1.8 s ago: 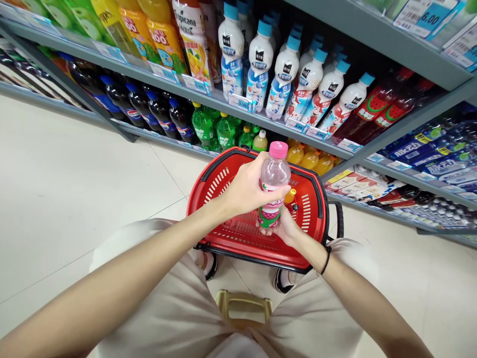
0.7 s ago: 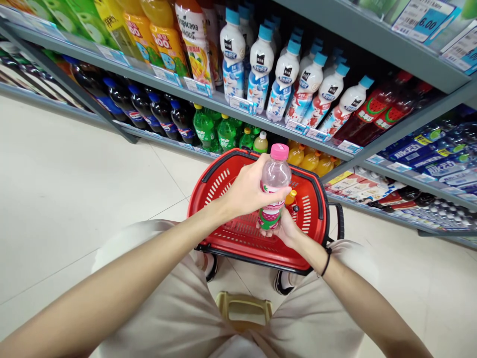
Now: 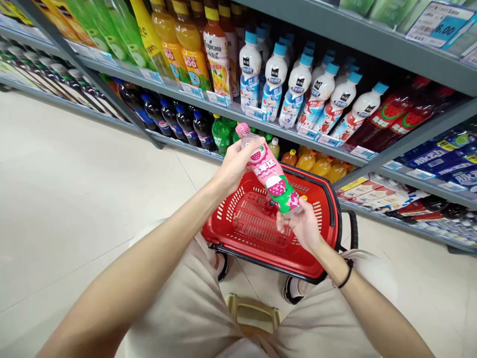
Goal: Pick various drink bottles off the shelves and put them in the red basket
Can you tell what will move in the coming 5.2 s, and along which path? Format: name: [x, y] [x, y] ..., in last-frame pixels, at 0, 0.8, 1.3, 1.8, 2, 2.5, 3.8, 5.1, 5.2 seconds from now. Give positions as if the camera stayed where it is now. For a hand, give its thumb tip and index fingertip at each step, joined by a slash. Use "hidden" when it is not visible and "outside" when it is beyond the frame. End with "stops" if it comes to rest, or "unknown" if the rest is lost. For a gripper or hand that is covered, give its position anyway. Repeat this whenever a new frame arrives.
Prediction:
pink soda bottle with pink and green label: [268, 169] [268, 173] [269, 176] [270, 166] [271, 162] [282, 160] [276, 162] [279, 174] [278, 175]
left hand: [266, 138]/[263, 145] [258, 135]/[260, 140] [261, 135]/[262, 141] [251, 127]/[265, 126] [250, 130]/[263, 124] [276, 152]/[272, 123] [269, 138]/[259, 121] [283, 161]/[272, 145] [283, 162]/[272, 148]
right hand: [299, 196]/[283, 212] [288, 214]/[307, 195] [286, 220]/[308, 207] [294, 206]/[300, 206] [301, 199]/[298, 208] [310, 192]/[292, 205] [292, 207]/[284, 211] [299, 201]/[292, 196] [298, 202]/[292, 195]

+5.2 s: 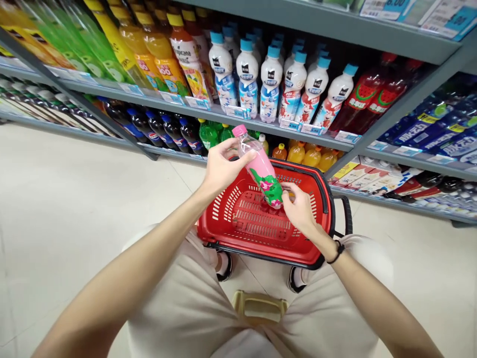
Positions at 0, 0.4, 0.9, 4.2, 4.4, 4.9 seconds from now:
pink soda bottle with pink and green label: [259, 168] [258, 178] [258, 186] hidden hidden hidden
left hand: [258, 154]/[249, 142] [263, 176]/[255, 166] [261, 187]/[257, 180] [244, 189]/[243, 186] [250, 187]/[249, 188] [276, 168]/[270, 161]
right hand: [284, 192]/[278, 186] [291, 194]/[290, 196] [296, 213]/[294, 212] unknown

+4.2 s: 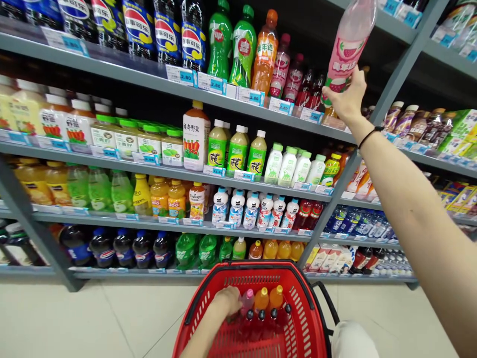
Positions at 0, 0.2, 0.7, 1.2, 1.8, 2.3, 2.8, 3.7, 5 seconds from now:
pink soda bottle with pink and green label: [347, 50] [370, 83] [265, 287] [259, 298] [264, 307] stops
left hand: [239, 304]/[236, 302] [246, 300]/[243, 302] [274, 276]/[264, 268] [271, 285]/[260, 264] [284, 314]/[280, 289] [282, 310]/[276, 286] [281, 304]/[277, 284] [283, 315]/[281, 293] [282, 302]/[274, 285]
right hand: [325, 89]/[342, 69] [329, 126]/[337, 115] [263, 316]/[265, 294] [269, 306]/[255, 327] [268, 308]/[253, 331] [267, 313]/[252, 335] [267, 317]/[252, 336] [268, 319]/[254, 339] [265, 318]/[249, 343]

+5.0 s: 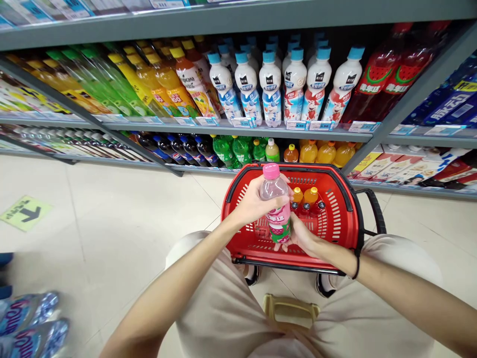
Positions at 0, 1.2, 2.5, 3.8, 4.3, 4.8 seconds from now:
pink soda bottle with pink and green label: [277, 205] [277, 205] [265, 192] [266, 184] [261, 186] [260, 188]
left hand: [293, 205]/[288, 185] [294, 204]/[287, 185] [249, 158]/[259, 160] [253, 158]/[255, 158] [242, 150]/[251, 152] [251, 158]/[251, 154]
right hand: [285, 210]/[267, 223] [284, 209]/[270, 224] [280, 218]/[279, 239] [277, 219]/[282, 208] [277, 224]/[274, 207] [272, 229]/[280, 209]

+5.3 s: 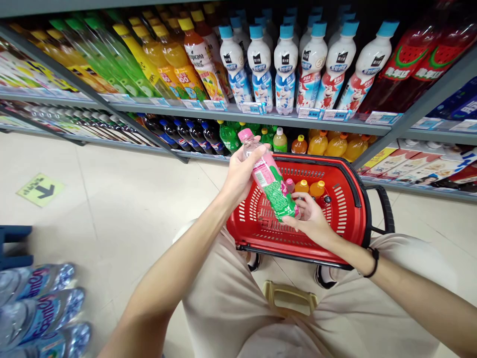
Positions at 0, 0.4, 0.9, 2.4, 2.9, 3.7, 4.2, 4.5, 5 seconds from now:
pink soda bottle with pink and green label: [269, 177] [270, 172] [276, 170] [282, 169] [288, 173] [292, 186] [295, 186] [294, 185] [296, 194]
left hand: [266, 146]/[263, 140] [268, 153]/[263, 137] [276, 156]/[265, 135] [283, 166]/[271, 134] [285, 176]/[280, 137] [296, 192]/[295, 146] [293, 193]/[294, 150] [296, 194]/[293, 150] [297, 200]/[302, 161]
right hand: [282, 218]/[290, 199] [295, 203]/[292, 198] [292, 200]/[293, 192] [306, 185]/[293, 192] [303, 189]/[291, 208] [303, 194]/[291, 213] [303, 197]/[288, 217] [300, 197]/[285, 210] [295, 203]/[276, 228]

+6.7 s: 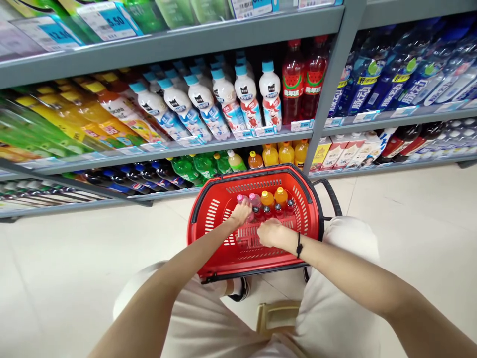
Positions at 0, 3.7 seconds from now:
left hand: [251, 214]/[251, 209] [226, 216]/[231, 213]

